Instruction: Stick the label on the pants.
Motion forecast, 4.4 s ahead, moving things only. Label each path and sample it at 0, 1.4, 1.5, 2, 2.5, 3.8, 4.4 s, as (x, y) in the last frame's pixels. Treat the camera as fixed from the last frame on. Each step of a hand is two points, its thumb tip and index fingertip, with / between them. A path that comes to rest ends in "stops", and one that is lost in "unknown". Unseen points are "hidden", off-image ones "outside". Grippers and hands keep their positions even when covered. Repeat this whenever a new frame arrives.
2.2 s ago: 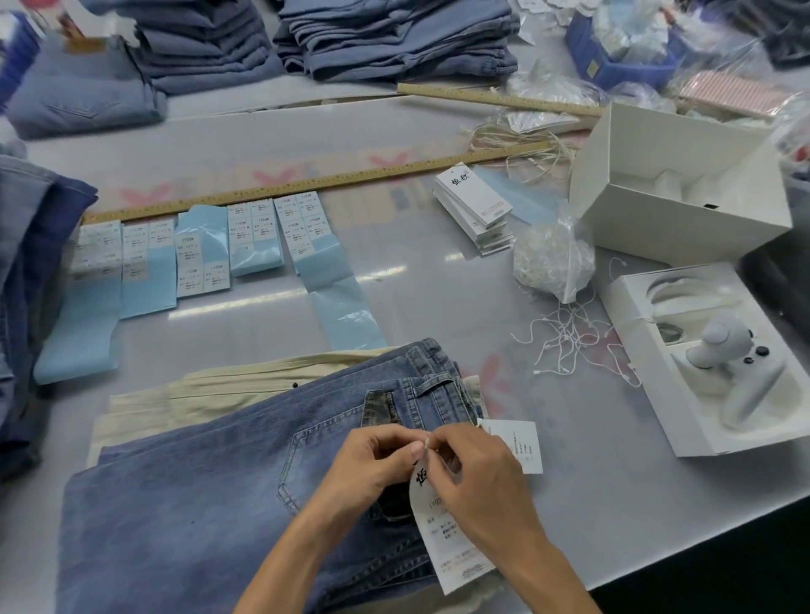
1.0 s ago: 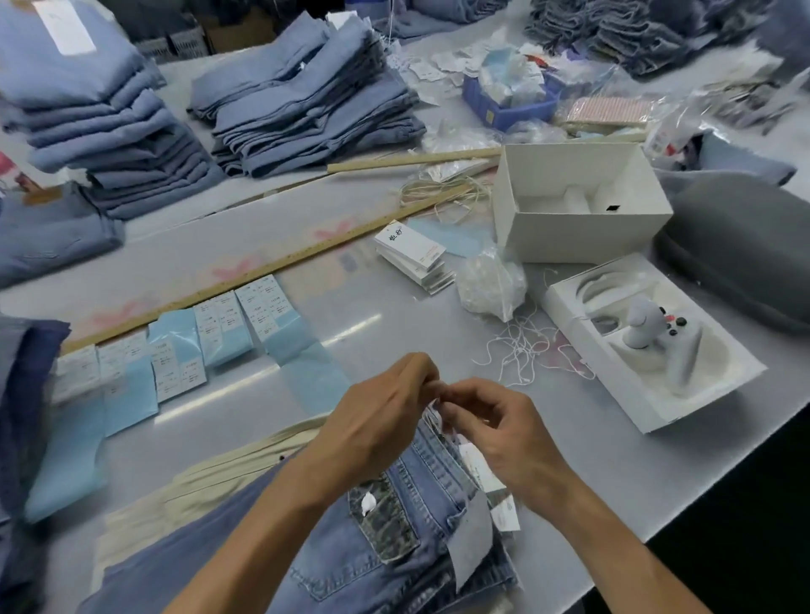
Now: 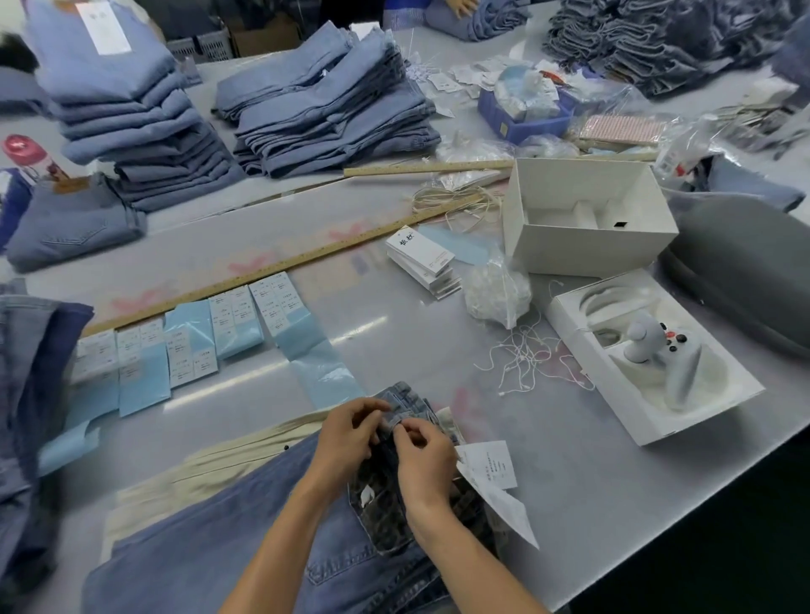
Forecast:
white paper hang tag: (499, 503) (424, 392) (423, 387) (448, 450) (465, 461) (421, 422) (440, 416)
white tag string: (391, 424) (386, 373) (391, 375) (426, 385) (420, 394) (405, 396) (390, 398)
left hand: (377, 412)/(391, 411) (370, 351)/(375, 349) (379, 353)/(382, 350) (418, 384)/(422, 377) (409, 390)/(398, 380) (403, 391)/(408, 388) (378, 400)/(376, 394)
right hand: (397, 426)/(389, 432) (420, 411)/(419, 407) (420, 404)/(418, 402) (434, 376)/(433, 375) (426, 388)/(421, 385) (407, 392)/(399, 388) (420, 400)/(422, 397)

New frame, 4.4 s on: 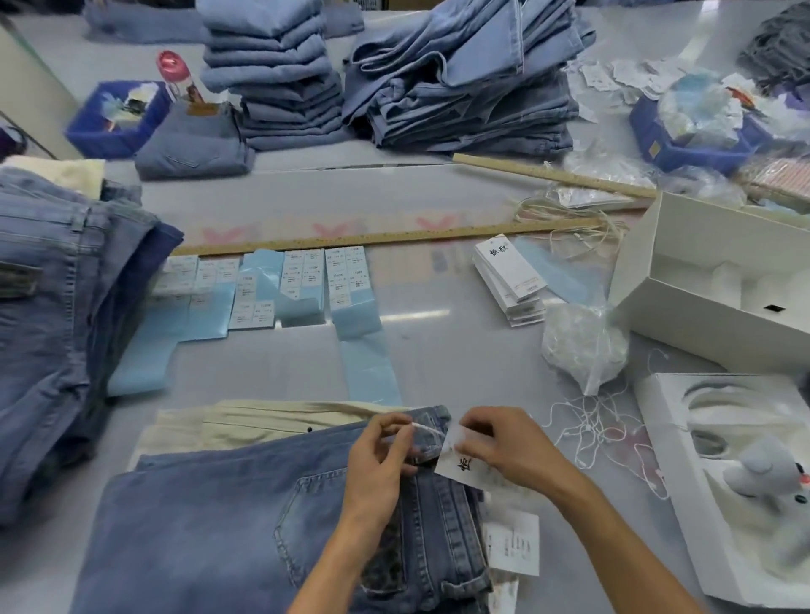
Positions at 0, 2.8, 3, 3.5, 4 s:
white paper hang tag: (473, 462) (512, 488) stops
blue jeans with leopard pocket trim: (57, 317) (268, 524) (281, 537) (289, 593) (294, 610)
left hand: (412, 427)/(412, 420) (137, 535)/(146, 508) (301, 466)/(294, 433) (377, 541)/(416, 520) (370, 532)/(379, 546)
right hand: (458, 441)/(461, 439) (462, 537)/(479, 515) (395, 608)/(401, 567) outside outside/(404, 576)

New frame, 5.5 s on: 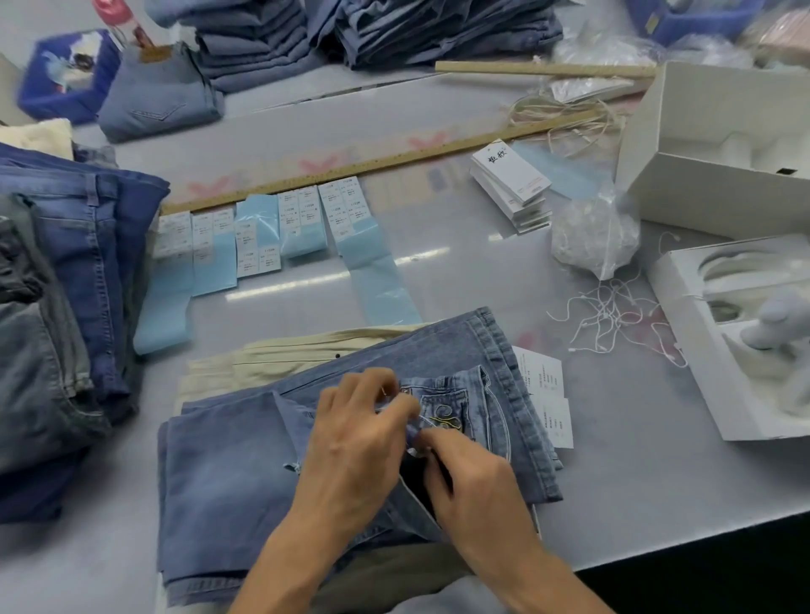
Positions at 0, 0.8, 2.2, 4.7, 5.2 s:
blue jeans with leopard pocket trim: (335, 481) (346, 475) (353, 466) (413, 427) (413, 427)
blue label backing strip: (166, 285) (166, 285) (166, 285) (166, 285) (188, 290)
left hand: (398, 421)/(408, 413) (401, 459)/(412, 495) (389, 494)/(401, 513) (163, 329)/(173, 309) (183, 300)/(176, 289)
right hand: (427, 455)/(413, 443) (414, 486)/(405, 481) (410, 502)/(402, 487) (293, 263)/(269, 258) (171, 264)/(173, 254)

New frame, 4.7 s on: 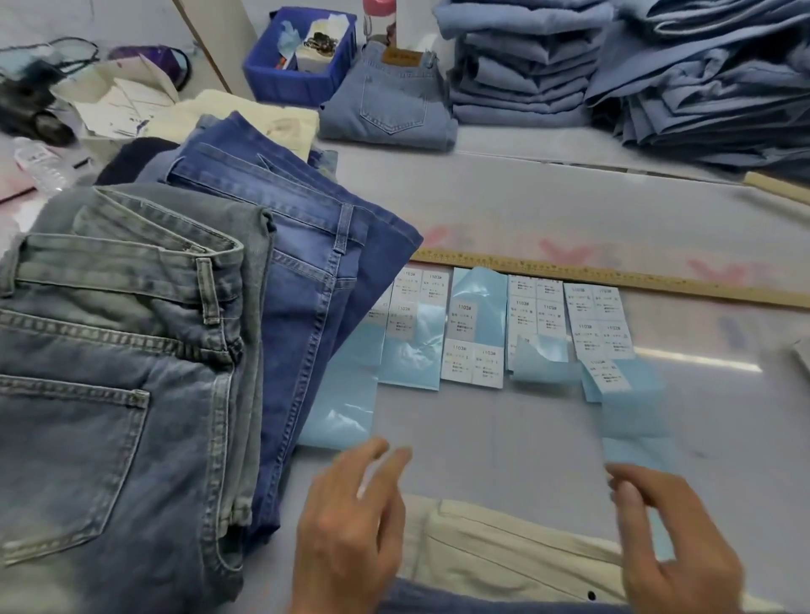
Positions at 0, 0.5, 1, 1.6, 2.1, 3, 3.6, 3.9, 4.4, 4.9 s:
small white sticker label: hidden hidden hidden (381, 323) (376, 326) (478, 419) (659, 583) outside outside outside
blue label backing strip: (347, 386) (366, 360) (365, 350) (352, 368) (348, 370) (345, 364) (349, 336) stops
left hand: (382, 475)/(404, 448) (368, 384)/(356, 357) (365, 385)/(354, 357) (402, 383)/(384, 366) (391, 388)/(380, 368) (414, 372)/(412, 363) (638, 613)/outside outside outside outside
right hand: (636, 474)/(603, 453) (364, 326)/(365, 309) (372, 315)/(370, 307) (388, 343)/(385, 331) (389, 329)/(380, 319) (624, 532)/(639, 530) outside outside outside outside

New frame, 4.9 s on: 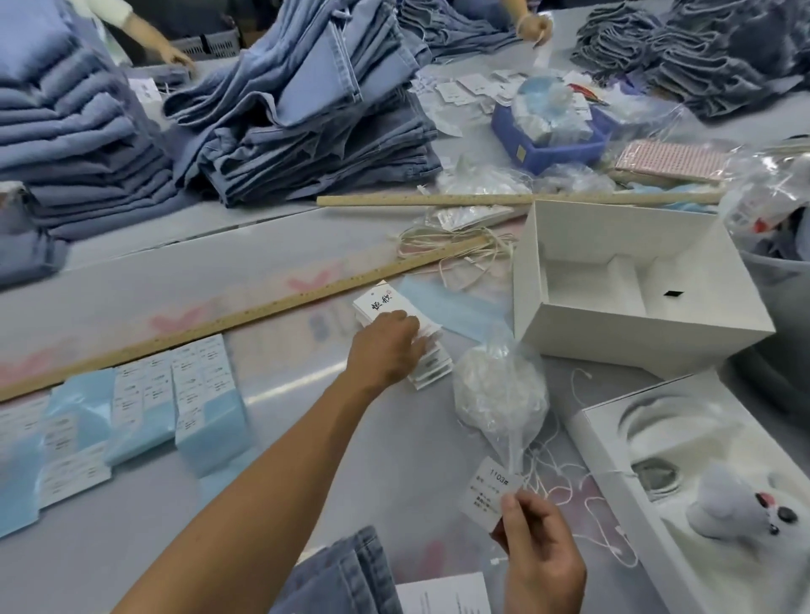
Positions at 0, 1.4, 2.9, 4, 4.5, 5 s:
small white sticker label: (490, 494) outside outside outside hidden hidden
white paper hang tag: (394, 314) outside outside outside outside outside
left hand: (425, 333)/(408, 337) outside outside outside unknown
right hand: (507, 500)/(509, 502) outside outside outside (552, 572)/(550, 575) (420, 612)/(408, 608)

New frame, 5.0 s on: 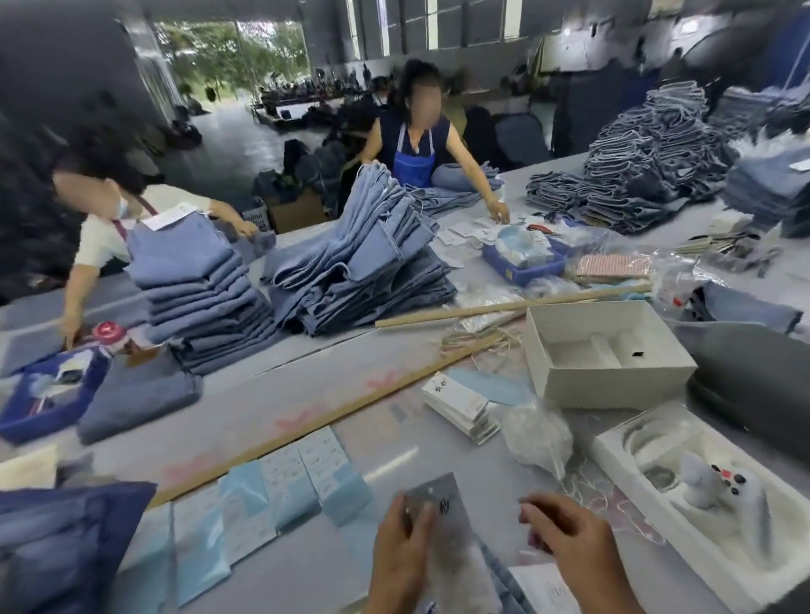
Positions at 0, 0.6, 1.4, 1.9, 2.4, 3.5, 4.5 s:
small white sticker label: hidden (371, 424) (284, 501) (281, 527) (300, 559) hidden outside
white paper hang tag: (449, 538) (371, 424) (279, 487) (276, 524) (285, 535) hidden outside
white tag string: (524, 522) (370, 323) (295, 396) (260, 389) (260, 440) (462, 481) outside
left hand: (436, 503)/(440, 501) (327, 340)/(340, 355) (222, 406)/(247, 397) (220, 418)/(252, 378) (228, 489)/(269, 443) (427, 481)/(423, 472) (428, 601)/(423, 607)
right hand: (529, 517)/(523, 511) (372, 326)/(376, 328) (270, 396)/(271, 393) (262, 390)/(260, 388) (258, 448)/(269, 452) (450, 476)/(444, 444) outside

